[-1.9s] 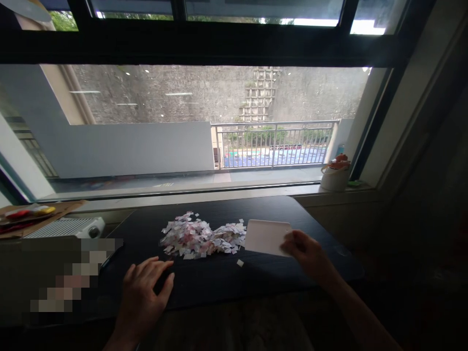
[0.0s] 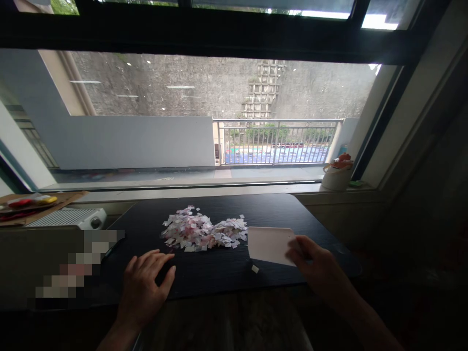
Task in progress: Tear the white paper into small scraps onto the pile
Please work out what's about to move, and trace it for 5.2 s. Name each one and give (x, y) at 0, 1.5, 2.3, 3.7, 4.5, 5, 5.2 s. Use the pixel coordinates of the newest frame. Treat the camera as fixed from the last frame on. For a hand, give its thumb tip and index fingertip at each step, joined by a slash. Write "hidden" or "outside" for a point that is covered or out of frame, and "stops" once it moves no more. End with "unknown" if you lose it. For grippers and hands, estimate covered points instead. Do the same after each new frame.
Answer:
white plastic scraper: (272, 246) (258, 277) (232, 280) (278, 246) (277, 259) (264, 239) (266, 233)
right hand: (287, 249)/(287, 248) (272, 287)/(274, 282) (247, 283)/(246, 279) (291, 250)/(290, 249) (294, 261)/(293, 261) (277, 242)/(278, 241) (280, 238)/(281, 239)

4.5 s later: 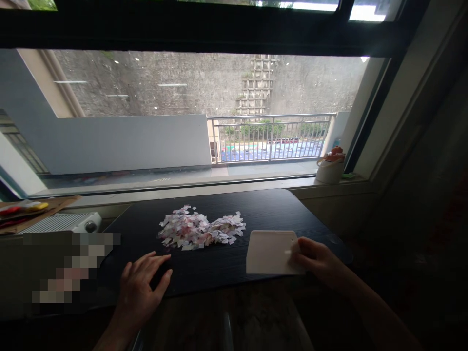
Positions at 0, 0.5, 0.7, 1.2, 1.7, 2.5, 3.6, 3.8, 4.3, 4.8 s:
white plastic scraper: (273, 253) (261, 235) (263, 228) (246, 235) (251, 234) (246, 239) (263, 227) (261, 237) (259, 245) (267, 256)
right hand: (290, 254)/(289, 254) (274, 236)/(275, 236) (276, 233)/(278, 234) (260, 236)/(260, 235) (263, 238)/(263, 237) (259, 241)/(258, 241) (276, 231)/(275, 231) (274, 239)/(274, 238) (273, 246)/(270, 243) (282, 254)/(282, 253)

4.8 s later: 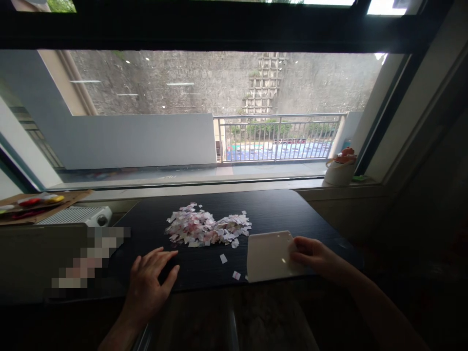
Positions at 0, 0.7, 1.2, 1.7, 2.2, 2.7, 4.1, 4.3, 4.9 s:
white plastic scraper: (272, 256) (271, 258) (254, 243) (264, 238) (267, 236) (270, 237) (244, 229) (220, 216) (174, 206)
left hand: (174, 266)/(177, 254) (174, 266)/(176, 255) (174, 266)/(177, 255) (175, 266)/(177, 254) (174, 266)/(177, 255) (173, 267)/(176, 255) (175, 266)/(181, 255) (176, 267)/(183, 254) (178, 270)/(185, 260)
right hand: (288, 256)/(288, 255) (285, 257)/(283, 255) (271, 244)/(273, 245) (277, 239)/(278, 240) (283, 238)/(284, 240) (283, 239)/(283, 240) (253, 233)/(254, 232) (229, 219)/(229, 218) (183, 205)/(177, 210)

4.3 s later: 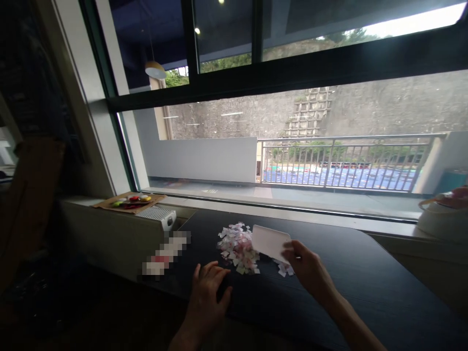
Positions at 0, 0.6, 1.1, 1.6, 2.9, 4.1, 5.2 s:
white plastic scraper: (272, 244) (227, 222) (267, 252) (242, 225) (297, 283) (326, 292) (310, 305)
pile of paper scraps: (244, 250) (248, 251) (252, 254) (257, 256) (261, 254) stops
left hand: (226, 286)/(232, 274) (228, 290)/(234, 281) (229, 290)/(235, 283) (227, 288)/(233, 281) (226, 286)/(229, 279) (211, 256)/(211, 250) (213, 257)/(213, 250)
right hand: (284, 250)/(282, 249) (235, 223)/(229, 226) (287, 256)/(275, 255) (250, 225)/(243, 228) (319, 298)/(306, 289) (350, 306)/(342, 294) (338, 314)/(327, 303)

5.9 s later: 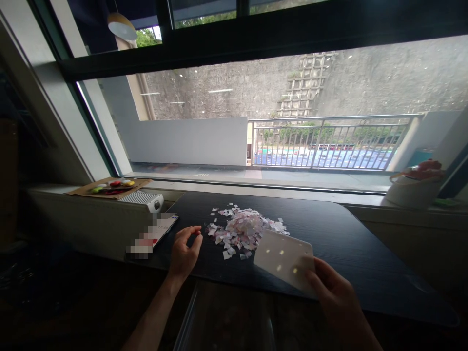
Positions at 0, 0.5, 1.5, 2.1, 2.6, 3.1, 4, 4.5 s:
white plastic scraper: (284, 259) (283, 258) (266, 253) (259, 252) (285, 247) (274, 250) (275, 268) (265, 255)
left hand: (200, 235)/(201, 229) (199, 235)/(201, 229) (199, 235)/(201, 229) (200, 235)/(201, 229) (213, 256)/(220, 255) (209, 285)/(221, 273) stops
right hand: (303, 266)/(298, 258) (300, 262)/(294, 255) (282, 254)/(277, 248) (273, 252)/(270, 250) (299, 255)/(296, 245) (291, 254)/(287, 249) (296, 272)/(289, 263) (282, 256)/(277, 253)

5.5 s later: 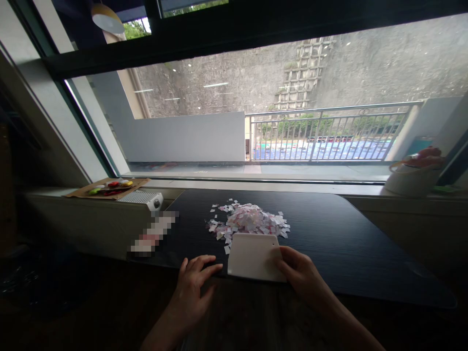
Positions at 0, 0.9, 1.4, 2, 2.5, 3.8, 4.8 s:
white plastic scraper: (255, 256) (304, 239) (297, 243) (311, 235) (304, 228) (277, 229) (293, 225)
left hand: (211, 283)/(222, 268) (206, 280)/(214, 266) (208, 281)/(215, 267) (207, 280)/(215, 266) (207, 281)/(215, 267) (210, 282)/(218, 268) (225, 227)/(226, 231)
right hand: (270, 257)/(266, 253) (324, 248)/(322, 237) (317, 247)/(312, 240) (331, 242)/(327, 236) (319, 235)/(316, 229) (296, 233)/(291, 229) (309, 231)/(306, 226)

